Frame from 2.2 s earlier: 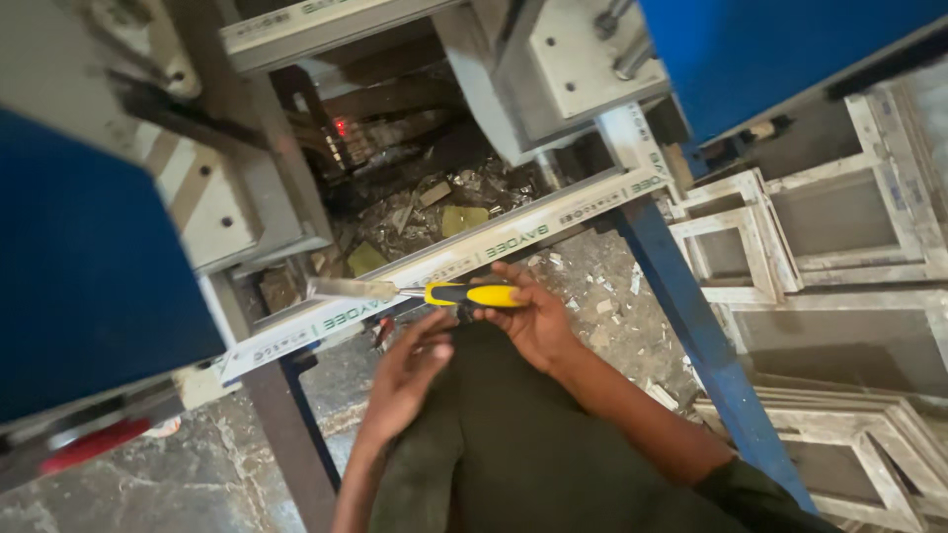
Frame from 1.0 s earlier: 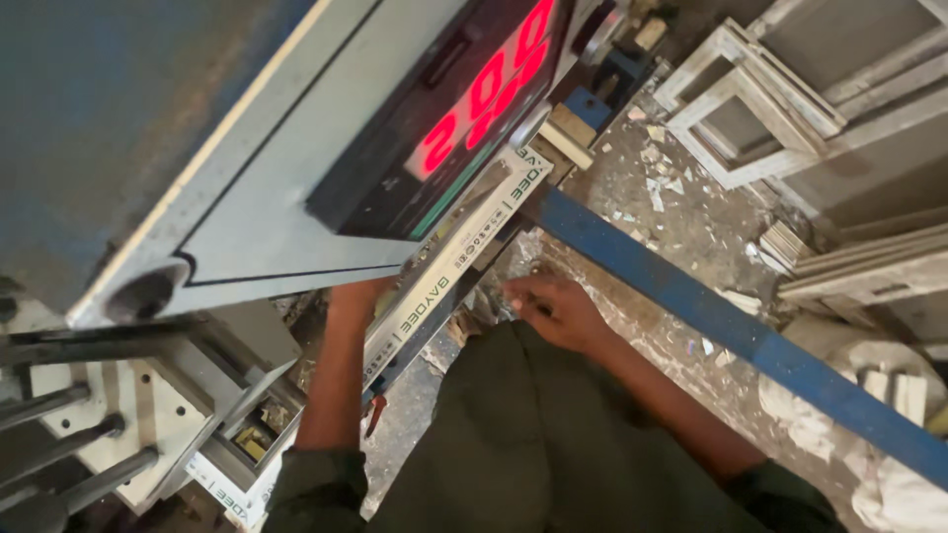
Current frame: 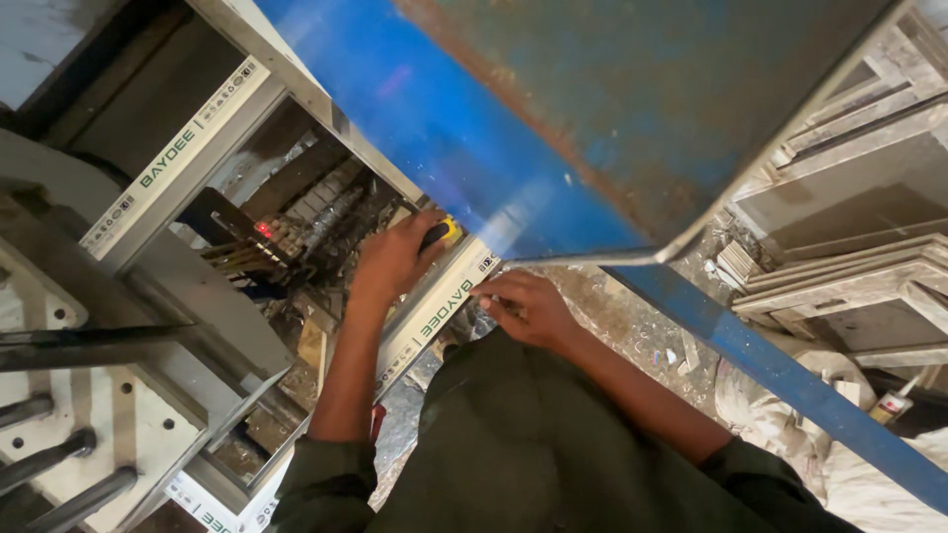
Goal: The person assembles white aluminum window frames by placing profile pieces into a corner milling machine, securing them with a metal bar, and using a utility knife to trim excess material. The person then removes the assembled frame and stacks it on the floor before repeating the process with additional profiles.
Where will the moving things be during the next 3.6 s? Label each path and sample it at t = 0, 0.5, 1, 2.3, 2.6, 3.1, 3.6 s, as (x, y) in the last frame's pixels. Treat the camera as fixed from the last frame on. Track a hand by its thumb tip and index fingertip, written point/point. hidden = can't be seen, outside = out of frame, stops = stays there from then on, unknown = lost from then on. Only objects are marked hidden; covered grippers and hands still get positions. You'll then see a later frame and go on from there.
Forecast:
yellow and black handled chisel: (449, 230) (445, 215) (472, 223) (458, 212) (462, 216) (438, 256) (423, 415)
left hand: (444, 244)/(439, 209) (446, 223)/(431, 198) (457, 237)/(438, 219) (455, 229)/(422, 225) (460, 233)/(427, 231) (432, 280)/(407, 274) (426, 454)/(407, 425)
right hand: (485, 302)/(476, 290) (457, 312)/(472, 309) (435, 308)/(464, 303) (436, 305)/(463, 300) (436, 305)/(460, 298) (444, 308)/(472, 305) (457, 332)/(452, 324)

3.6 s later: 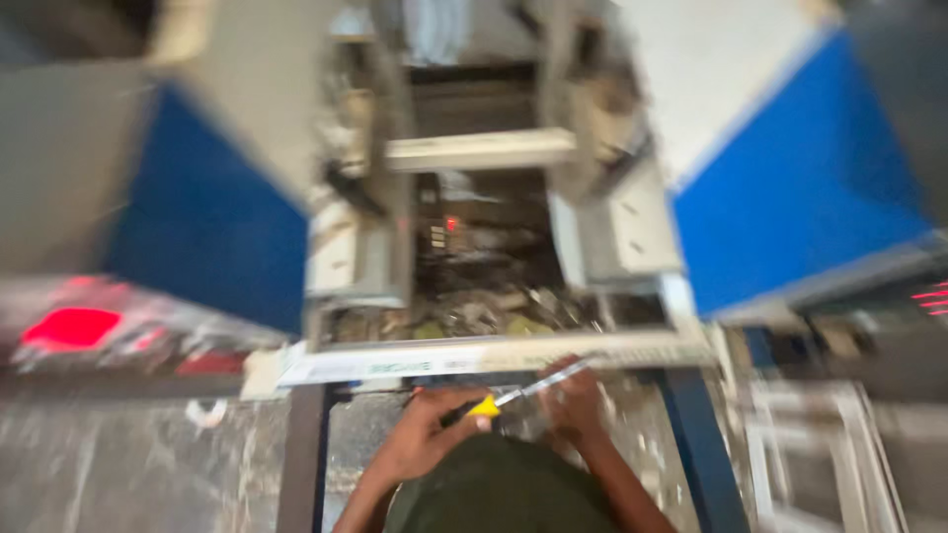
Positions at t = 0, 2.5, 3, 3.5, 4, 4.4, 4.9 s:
left hand: (486, 424)/(487, 395) outside outside outside outside outside outside

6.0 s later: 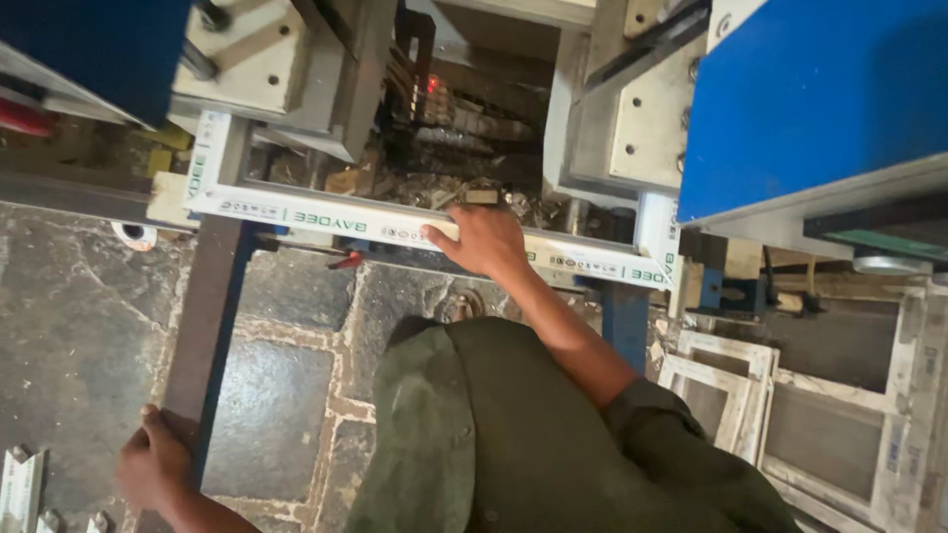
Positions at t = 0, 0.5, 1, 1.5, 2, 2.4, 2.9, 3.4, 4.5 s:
white rectangular window frame: (452, 116) (452, 116) (452, 116) (452, 116) (452, 116) (473, 124) (474, 118) (477, 113) (453, 202)
left hand: (147, 407)/(157, 427) (147, 407)/(157, 430) (152, 408)/(159, 429) (132, 395)/(137, 402) (369, 252)/(392, 259) (367, 232)/(393, 240) (377, 222)/(394, 226) (375, 232)/(383, 234) (368, 323)/(381, 320)
right hand: (424, 232)/(455, 223) (424, 232)/(458, 230) (425, 231)/(454, 221) (423, 231)/(452, 221) (465, 79)/(451, 99) (520, 10)/(501, 33) outside outside (560, 81)/(531, 37)

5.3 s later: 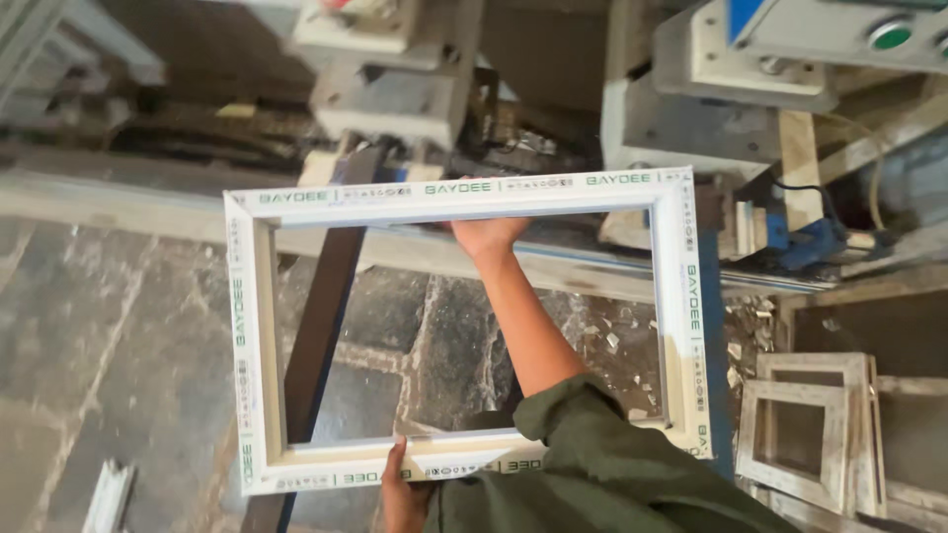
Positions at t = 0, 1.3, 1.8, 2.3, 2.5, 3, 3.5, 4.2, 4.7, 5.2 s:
white rectangular window frame: (468, 332) outside outside outside outside outside outside outside outside (138, 317)
left hand: (400, 440)/(418, 436) outside outside outside outside outside outside outside outside (43, 355)/(56, 342)
right hand: (530, 180)/(504, 183) outside/(7, 505) outside outside outside outside outside outside (38, 340)/(53, 344) (165, 302)/(174, 301)

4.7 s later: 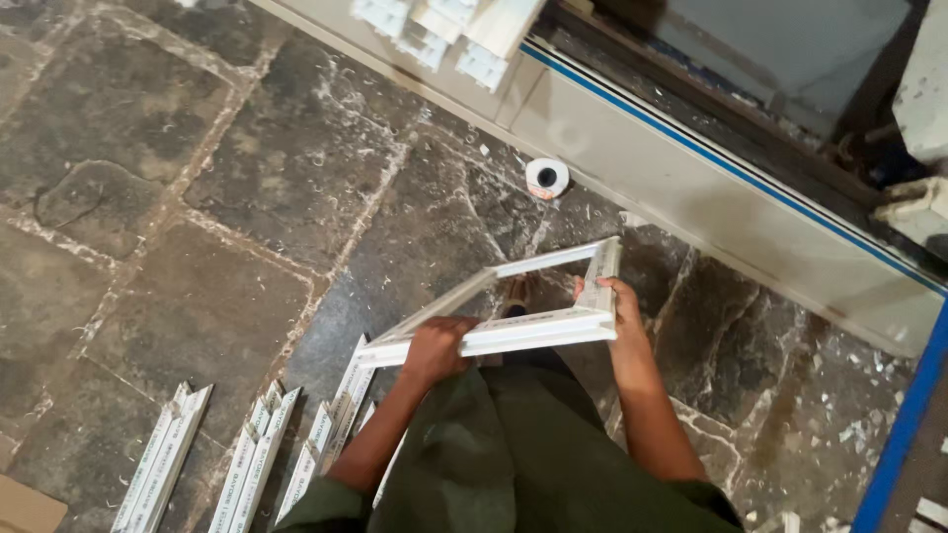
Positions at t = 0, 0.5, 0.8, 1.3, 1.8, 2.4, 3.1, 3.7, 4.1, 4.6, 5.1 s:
white rectangular window frame: (504, 303) (573, 257) (585, 232) (599, 200) (597, 193) (618, 160) (602, 174) (602, 174) (602, 174) (602, 168) (523, 249)
left hand: (470, 357)/(476, 322) (529, 276)/(534, 265) (573, 237)/(573, 232) (583, 176)/(588, 170) (588, 176)/(598, 155) (511, 295)/(497, 290) (528, 423)/(523, 424) (485, 397)/(485, 403) (473, 398)/(478, 405) (452, 311)/(449, 320) (441, 289)/(439, 296)
right hand: (600, 280)/(576, 278) (666, 265)/(636, 255) (685, 252)/(655, 251) (689, 213)/(674, 216) (703, 195)/(678, 196) (605, 129)/(596, 133) (628, 333)/(629, 338) (582, 266)/(572, 267) (608, 207)/(601, 219) (728, 140)/(674, 145) (587, 136)/(575, 158)

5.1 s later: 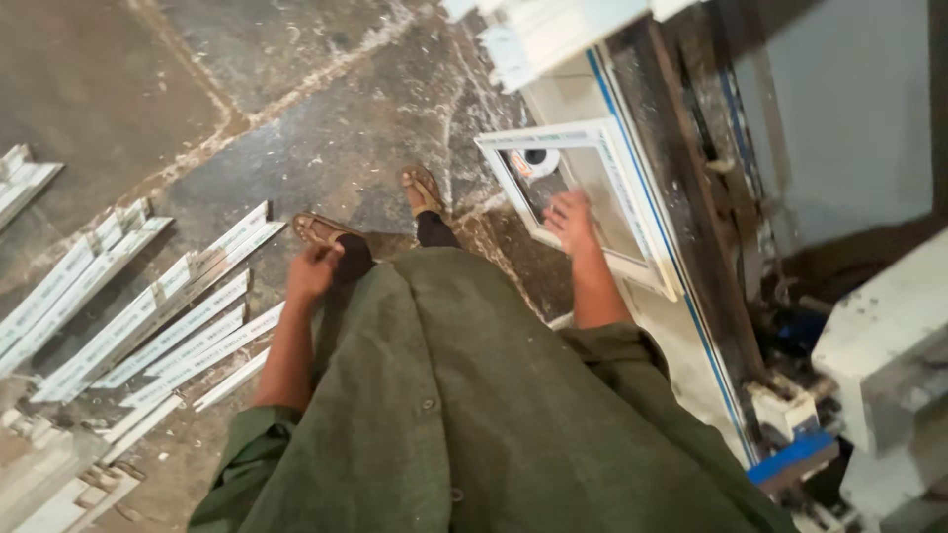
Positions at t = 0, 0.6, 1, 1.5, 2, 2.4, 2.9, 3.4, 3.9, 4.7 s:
bundle of white mitred profiles: (21, 188) (21, 188) (21, 188) (21, 188) (21, 188) (21, 188) (21, 188) outside outside outside
left hand: (340, 249)/(337, 251) (208, 357)/(215, 357) (185, 366)/(203, 367) outside/(30, 251) outside outside outside outside outside outside
right hand: (577, 181)/(556, 185) (287, 207)/(312, 207) (111, 217)/(147, 209) outside outside outside outside outside outside outside

